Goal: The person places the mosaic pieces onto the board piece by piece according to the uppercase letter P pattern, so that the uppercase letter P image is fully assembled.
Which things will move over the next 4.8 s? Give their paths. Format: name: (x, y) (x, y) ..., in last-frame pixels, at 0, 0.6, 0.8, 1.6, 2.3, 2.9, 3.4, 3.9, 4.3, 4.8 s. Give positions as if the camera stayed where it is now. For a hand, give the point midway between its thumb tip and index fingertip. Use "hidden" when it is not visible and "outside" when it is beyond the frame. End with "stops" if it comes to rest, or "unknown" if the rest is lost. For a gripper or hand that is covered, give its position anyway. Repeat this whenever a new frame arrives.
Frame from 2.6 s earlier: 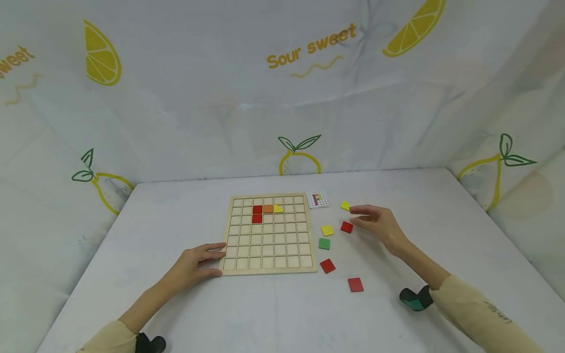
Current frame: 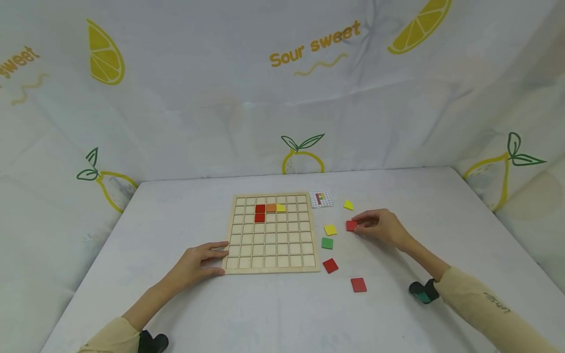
red square tile: (351, 226) (357, 223) (355, 221) (326, 220) (295, 217) (272, 223) (265, 225) (261, 226) stops
right hand: (362, 226) (367, 223) (365, 221) (336, 220) (304, 218) (280, 223) (273, 225) stops

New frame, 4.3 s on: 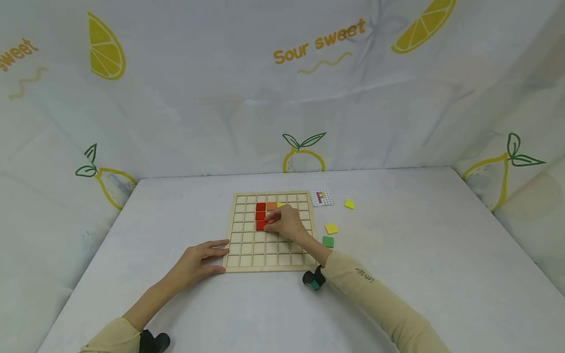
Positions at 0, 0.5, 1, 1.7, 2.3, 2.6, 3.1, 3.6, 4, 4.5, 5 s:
red square tile: (331, 264) (331, 264) (331, 264) (331, 264) (331, 264) (331, 264) (331, 264) (332, 265) (331, 263) (333, 258) (331, 247)
right hand: (271, 226) (270, 226) (274, 224) (315, 219) (347, 229) (353, 238) (345, 258) (341, 263) (340, 265) (341, 262) (341, 251)

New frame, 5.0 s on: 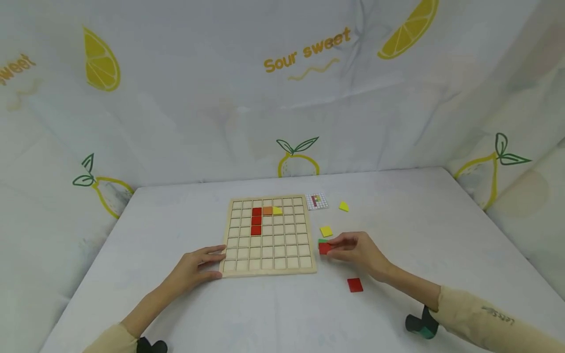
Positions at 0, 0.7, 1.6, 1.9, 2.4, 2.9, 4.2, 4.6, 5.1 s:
red square tile: (325, 249) (306, 244) (276, 240) (268, 240) (261, 240) (259, 240) stops
right hand: (335, 252) (316, 248) (284, 242) (275, 241) (268, 241) (267, 241) (265, 242) (282, 237) (324, 239)

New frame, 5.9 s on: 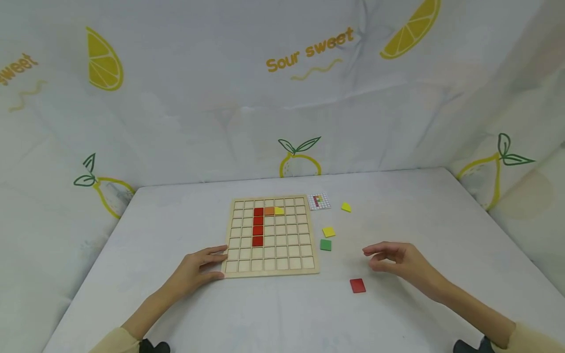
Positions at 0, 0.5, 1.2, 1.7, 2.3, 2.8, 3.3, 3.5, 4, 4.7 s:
red square tile: (358, 285) (358, 285) (357, 285) (358, 279) (347, 275) (330, 265) (306, 254) (295, 251) (273, 253) (262, 253)
right hand: (374, 259) (373, 280) (365, 286) (368, 282) (356, 277) (341, 268) (316, 258) (305, 254) (281, 254) (270, 254)

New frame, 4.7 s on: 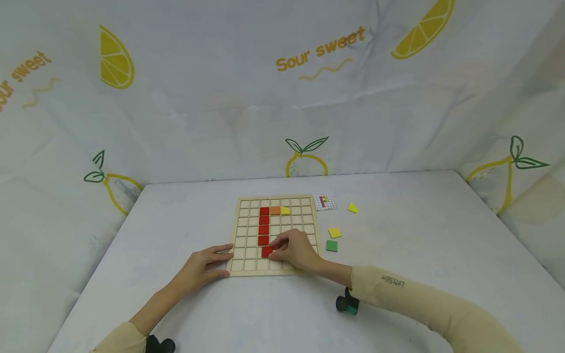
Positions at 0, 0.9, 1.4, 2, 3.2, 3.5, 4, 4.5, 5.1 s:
green square tile: (332, 245) (332, 245) (332, 245) (332, 245) (332, 245) (332, 245) (332, 246) (338, 242) (338, 223)
right hand: (275, 254) (273, 254) (272, 254) (279, 248) (349, 247) (345, 248) (344, 249) (348, 245) (349, 225)

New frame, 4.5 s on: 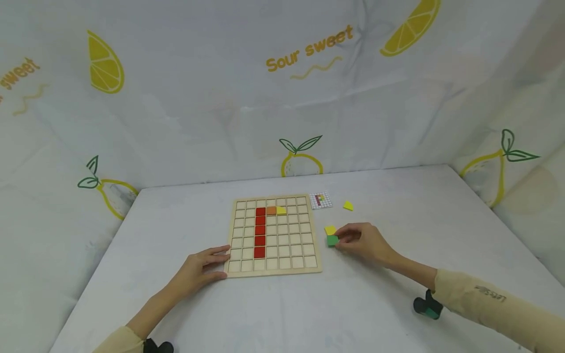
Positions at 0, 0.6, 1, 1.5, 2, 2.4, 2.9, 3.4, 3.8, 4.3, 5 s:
green square tile: (333, 240) (333, 221) (323, 221) (306, 223) (292, 223) (283, 226) (279, 227) (276, 228) (274, 228) stops
right hand: (343, 243) (344, 223) (333, 223) (317, 224) (302, 224) (294, 227) (289, 228) (285, 229) (284, 230) stops

